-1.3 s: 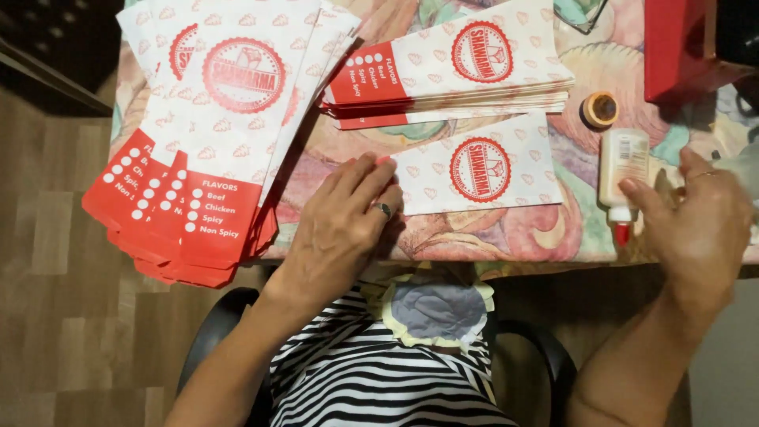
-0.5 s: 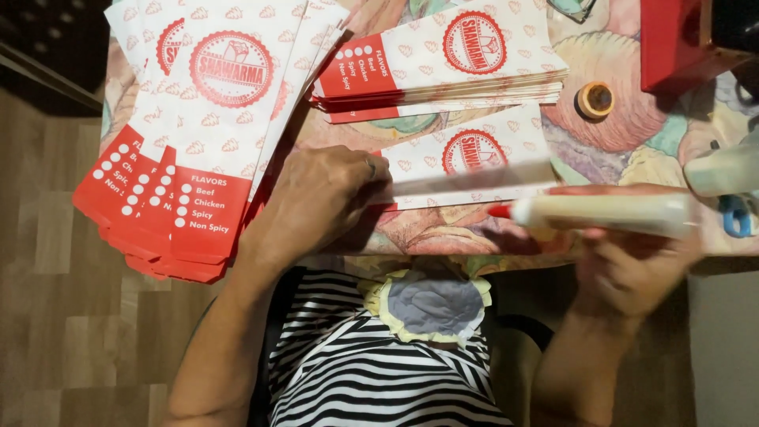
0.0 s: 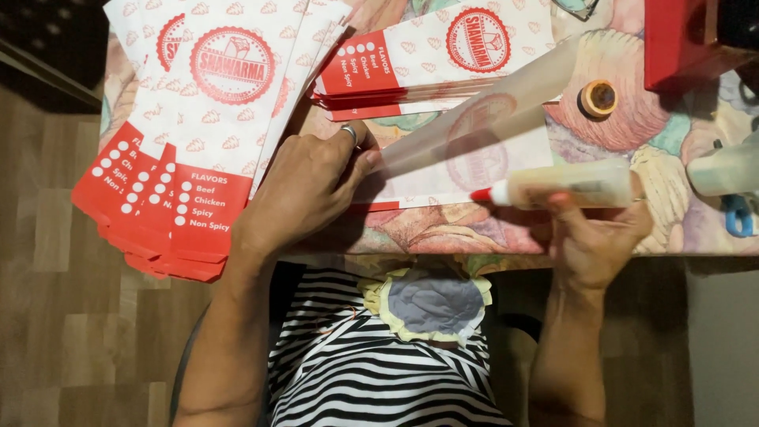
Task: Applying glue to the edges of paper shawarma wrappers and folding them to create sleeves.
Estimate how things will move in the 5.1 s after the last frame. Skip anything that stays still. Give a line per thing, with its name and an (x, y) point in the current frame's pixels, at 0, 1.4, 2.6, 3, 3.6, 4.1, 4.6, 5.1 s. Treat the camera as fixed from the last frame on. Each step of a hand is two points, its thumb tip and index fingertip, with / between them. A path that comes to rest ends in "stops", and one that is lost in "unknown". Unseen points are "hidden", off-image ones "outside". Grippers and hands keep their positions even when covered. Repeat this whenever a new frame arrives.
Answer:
glue bottle with red nozzle: (560, 189) (411, 188) (630, 172) (630, 172) (630, 172) (630, 172) (630, 172) (644, 175)
red and white shawarma wrapper: (445, 157) (452, 145) (441, 167) (433, 172) (440, 173) (309, 141) (226, 129) (226, 129)
red and white shawarma wrapper: (439, 50) (439, 50) (439, 50) (439, 50) (439, 50) (448, 46) (443, 167) (444, 165)
left hand: (374, 154)/(360, 153) (371, 140)/(366, 149) (386, 205)/(390, 164) (389, 245)/(400, 185) (448, 257)/(422, 185) (252, 162)/(228, 128) (354, 189)/(340, 163) (406, 187)/(398, 177)
right hand: (553, 189)/(590, 182) (398, 202)/(424, 180) (458, 227)/(496, 138) (452, 181)/(452, 124) (510, 167)/(534, 110) (509, 88)/(510, 31) (464, 213)/(459, 180) (631, 179)/(649, 166)

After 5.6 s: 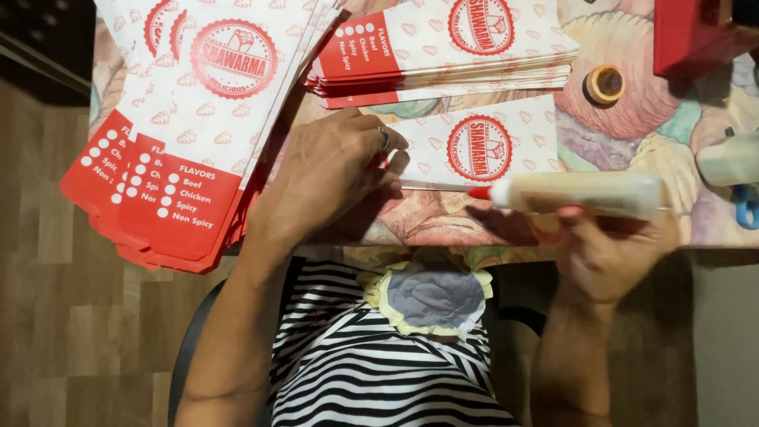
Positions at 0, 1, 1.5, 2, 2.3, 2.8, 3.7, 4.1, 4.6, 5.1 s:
glue bottle with red nozzle: (575, 193) (668, 197) (499, 176) (422, 161) (670, 164) (631, 166) stops
red and white shawarma wrapper: (441, 151) (456, 142) (451, 123) (454, 115) (449, 150) (447, 146) (436, 151) (440, 151) (431, 172) (421, 208)
left hand: (398, 176)/(377, 156) (384, 123)/(369, 129) (380, 112)/(375, 120) (390, 104)/(361, 132) (401, 164)/(394, 153) (400, 175)/(402, 121) (386, 222)/(312, 138) (433, 251)/(417, 162) (423, 245)/(406, 177) (391, 241)/(398, 220)
right hand: (565, 204)/(598, 194) (664, 198)/(723, 169) (490, 183)/(525, 167) (420, 175)/(437, 160) (710, 143)/(713, 144) (376, 244)/(413, 149) (464, 178)/(484, 113) (502, 157)/(524, 96) (536, 154)/(535, 116) (563, 169)/(557, 119)

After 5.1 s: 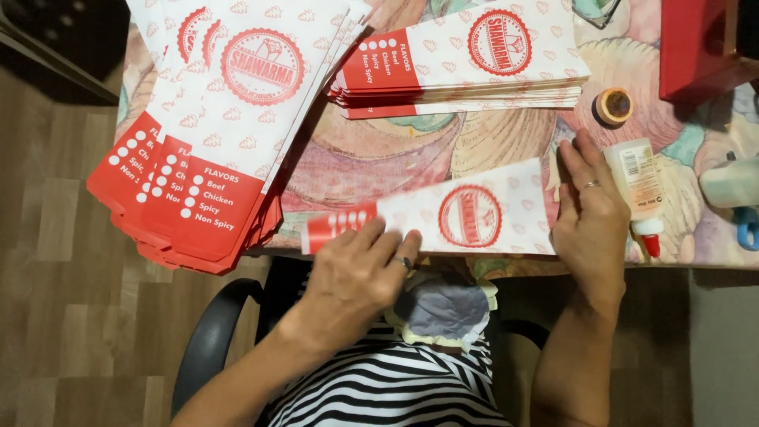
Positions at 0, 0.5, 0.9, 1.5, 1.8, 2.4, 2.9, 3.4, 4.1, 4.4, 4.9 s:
glue bottle with red nozzle: (636, 185) (636, 185) (636, 185) (636, 185) (636, 185) (659, 189) (590, 209) (652, 200) (545, 198) (435, 195) (661, 170)
red and white shawarma wrapper: (433, 221) (249, 119) stops
red and white shawarma wrapper: (458, 51) (458, 51) (458, 51) (462, 64) (461, 149) (458, 171) (461, 164) (463, 157) (461, 151) (459, 140) (460, 166)
left hand: (403, 252)/(411, 232) (197, 131)/(169, 141) (298, 143)/(422, 100) (285, 156)/(417, 115) (430, 203)/(417, 151) (425, 209)/(412, 190) (410, 163)/(398, 162) (403, 152)/(387, 152) (404, 137)/(385, 145) (396, 130)/(393, 143) (422, 180)/(411, 176)
right hand: (570, 188)/(565, 141) (550, 185)/(559, 155) (552, 182)/(564, 151) (499, 104)/(492, 84) (520, 187)/(502, 165) (632, 193)/(663, 184) (576, 215)/(630, 197) (635, 198)/(696, 182) (531, 201)/(578, 184) (425, 207)/(469, 187) (687, 150)/(714, 136)

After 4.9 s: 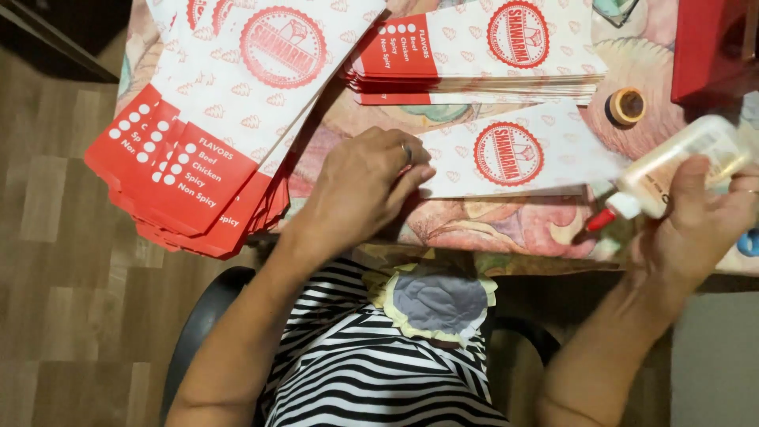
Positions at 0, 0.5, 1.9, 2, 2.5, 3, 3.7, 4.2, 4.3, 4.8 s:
glue bottle with red nozzle: (676, 170) (673, 161) (673, 161) (673, 161) (673, 161) (652, 175) (643, 206) (625, 195) (653, 197) (631, 200)
red and white shawarma wrapper: (472, 157) (466, 152) (458, 198) (454, 204) (235, 75) (245, 72) stops
red and white shawarma wrapper: (477, 42) (477, 42) (477, 42) (477, 42) (483, 62) (469, 149) (472, 151) (471, 145) stops
left hand: (431, 170)/(420, 165) (425, 179)/(427, 159) (413, 213)/(443, 194) (405, 222)/(425, 197) (182, 106)/(167, 117) (422, 181)/(415, 154) (411, 142)/(395, 145) (408, 135)/(394, 134) stops
right hand: (699, 152)/(726, 139) (407, 240)/(447, 154) (556, 156)/(578, 98) (572, 124)/(586, 72) (515, 87)/(503, 86) (627, 173)/(673, 138) (625, 218)/(704, 205) (613, 195)/(663, 179) (642, 197)/(686, 188) (623, 201)/(693, 198)

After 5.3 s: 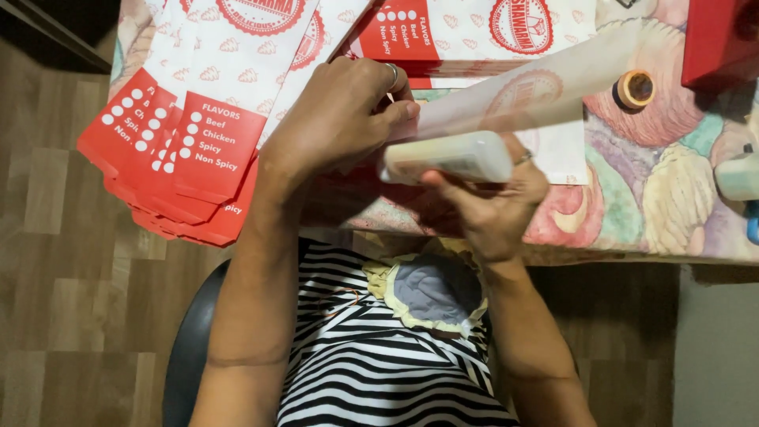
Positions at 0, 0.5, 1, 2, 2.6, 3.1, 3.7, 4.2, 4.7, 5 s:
glue bottle with red nozzle: (445, 159) (663, 156) (640, 169) (640, 169) (640, 169) (640, 169) (638, 173) (597, 188) (673, 198) (687, 204)
red and white shawarma wrapper: (480, 113) (473, 140) (473, 142) (457, 171) (439, 193) (229, 75) (219, 59) stops
red and white shawarma wrapper: (477, 27) (477, 27) (477, 27) (477, 27) (477, 27) (478, 65) (468, 152) (470, 147) (477, 143) (478, 143)
left hand: (410, 110)/(402, 110) (440, 161)/(425, 141) (440, 172)/(434, 130) (412, 220)/(344, 140) (399, 231)/(430, 175) (184, 95)/(150, 51) (421, 189)/(415, 161) (413, 134)/(401, 133) (409, 125)/(397, 128) (409, 124)/(402, 128)
right hand: (426, 173)/(467, 152) (688, 136)/(730, 130) (419, 255)/(444, 159) (490, 207)/(562, 118) (572, 120)/(580, 73) (510, 105)/(505, 77) (622, 180)/(673, 146) (593, 195)/(637, 187) (674, 193)/(725, 187) (685, 198)/(729, 178)

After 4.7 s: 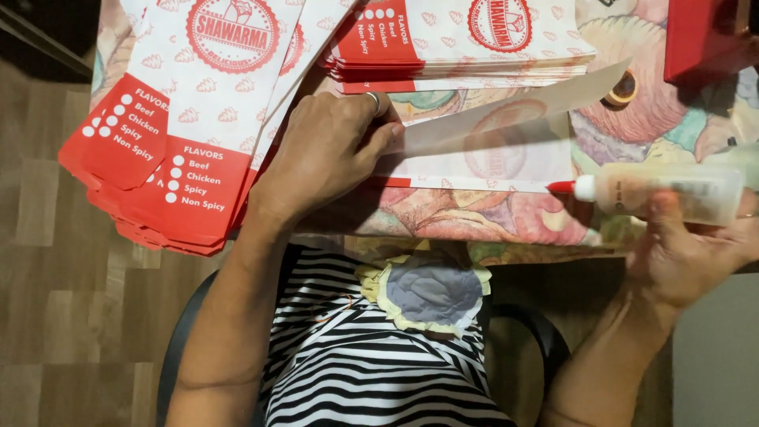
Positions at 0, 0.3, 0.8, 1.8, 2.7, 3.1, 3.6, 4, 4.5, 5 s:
glue bottle with red nozzle: (658, 192) (671, 198) (465, 174) hidden (636, 169) (636, 169) (636, 169) (636, 169) (637, 184) (679, 211)
red and white shawarma wrapper: (460, 142) (461, 143) (464, 131) (456, 144) (452, 148) (449, 150) (321, 99) (219, 83) (223, 89) (223, 89)
red and white shawarma wrapper: (459, 27) (459, 27) (459, 27) (459, 27) (459, 27) (459, 27) (461, 21) (456, 145) stops
left hand: (393, 127)/(381, 130) (393, 126)/(386, 130) (394, 121)/(385, 127) (426, 174)/(414, 133) (397, 177)/(400, 129) (454, 250)/(442, 166) (268, 123)/(241, 74) (214, 91)/(178, 34) (409, 174)/(398, 163) (397, 170)/(386, 166)
right hand: (659, 187)/(709, 179) (669, 191)/(712, 170) (464, 179)/(501, 153) (587, 146)/(606, 115) (491, 172)/(505, 106) (512, 155)/(539, 95) (499, 82)/(504, 14) (493, 183)/(492, 160) (632, 177)/(659, 163) (719, 234)/(744, 203)

